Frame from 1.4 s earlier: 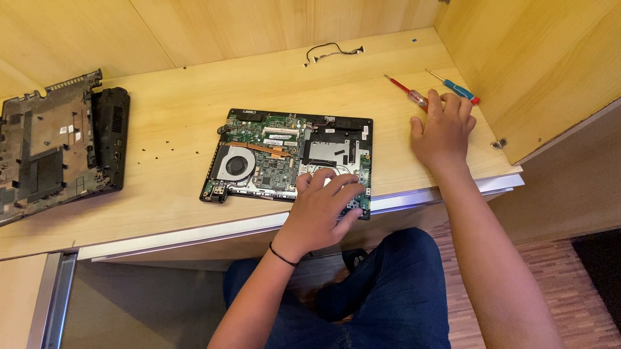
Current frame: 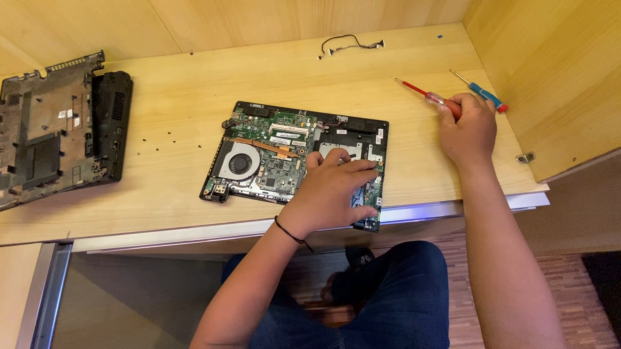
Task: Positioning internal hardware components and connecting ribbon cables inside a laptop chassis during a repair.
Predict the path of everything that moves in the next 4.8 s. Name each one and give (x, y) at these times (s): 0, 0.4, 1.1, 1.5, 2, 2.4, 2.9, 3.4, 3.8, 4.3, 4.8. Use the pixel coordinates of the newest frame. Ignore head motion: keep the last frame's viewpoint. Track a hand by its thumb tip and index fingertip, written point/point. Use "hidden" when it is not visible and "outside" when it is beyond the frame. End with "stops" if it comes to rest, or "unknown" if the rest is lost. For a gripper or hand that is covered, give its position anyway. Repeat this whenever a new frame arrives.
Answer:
red-handled screwdriver: (434, 99) (434, 100) (437, 97) (447, 94) (471, 102) (474, 104) (408, 254) (392, 294) (390, 310) (394, 299) (392, 286)
tiny black screw: (138, 153) (138, 153) (138, 153) (138, 153) hidden hidden hidden hidden (318, 273) stops
left hand: (372, 212)/(375, 177) (373, 215)/(374, 178) (367, 192)/(376, 180) (307, 166)/(317, 164) (171, 145)/(174, 143) (168, 141)/(170, 150) (277, 244)/(275, 242) (309, 273)/(311, 271) (320, 270)/(317, 263) (319, 265)/(321, 266) (314, 265)/(320, 267)
right hand: (444, 107)/(450, 104) (443, 107)/(449, 105) (449, 103)/(452, 101) (457, 105)/(465, 96) (498, 88)/(492, 93) (502, 92)/(493, 101) (438, 268)/(436, 251) (418, 310)/(413, 293) (420, 333)/(416, 310) (420, 318)/(418, 299) (419, 301)/(416, 279)

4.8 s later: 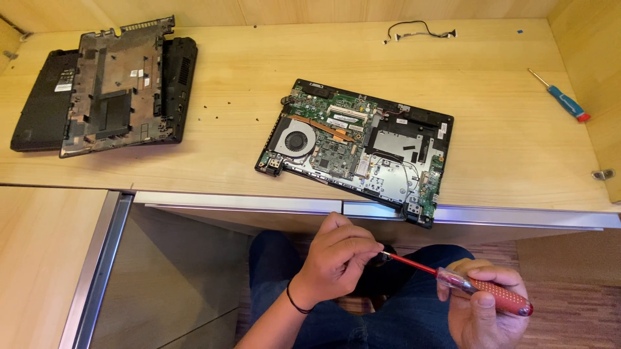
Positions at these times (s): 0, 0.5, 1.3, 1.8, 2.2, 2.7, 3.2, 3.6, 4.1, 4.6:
red-handled screwdriver: (452, 279) (450, 276) (436, 266) (494, 249) (557, 184) (536, 145) (528, 149) (526, 150) stops
tiny black screw: (380, 252) hidden hidden (416, 236) (467, 178) (460, 151) stops
thin cable bundle with connectors: (419, 32) (419, 32) (419, 32) (419, 32) (419, 32) (419, 32) (419, 32) (419, 32) (426, 28) (390, 47)
left hand: (374, 246)/(380, 249) (374, 266)/(378, 266) (377, 270)/(380, 260) (365, 254)/(376, 246) (390, 195)/(404, 195) (398, 175)/(403, 175) (399, 175)/(406, 174) (403, 173)/(408, 171) (403, 56)/(406, 34) (354, 67)/(358, 54)
right hand: (482, 299)/(475, 277) (466, 276)/(514, 265) (452, 258)/(488, 250) (513, 247)/(567, 244) (582, 178)/outside (558, 133)/(607, 123) (546, 140)/(589, 130) (546, 139)/(591, 130) (540, 143)/(593, 127) (541, 140)/(593, 121)

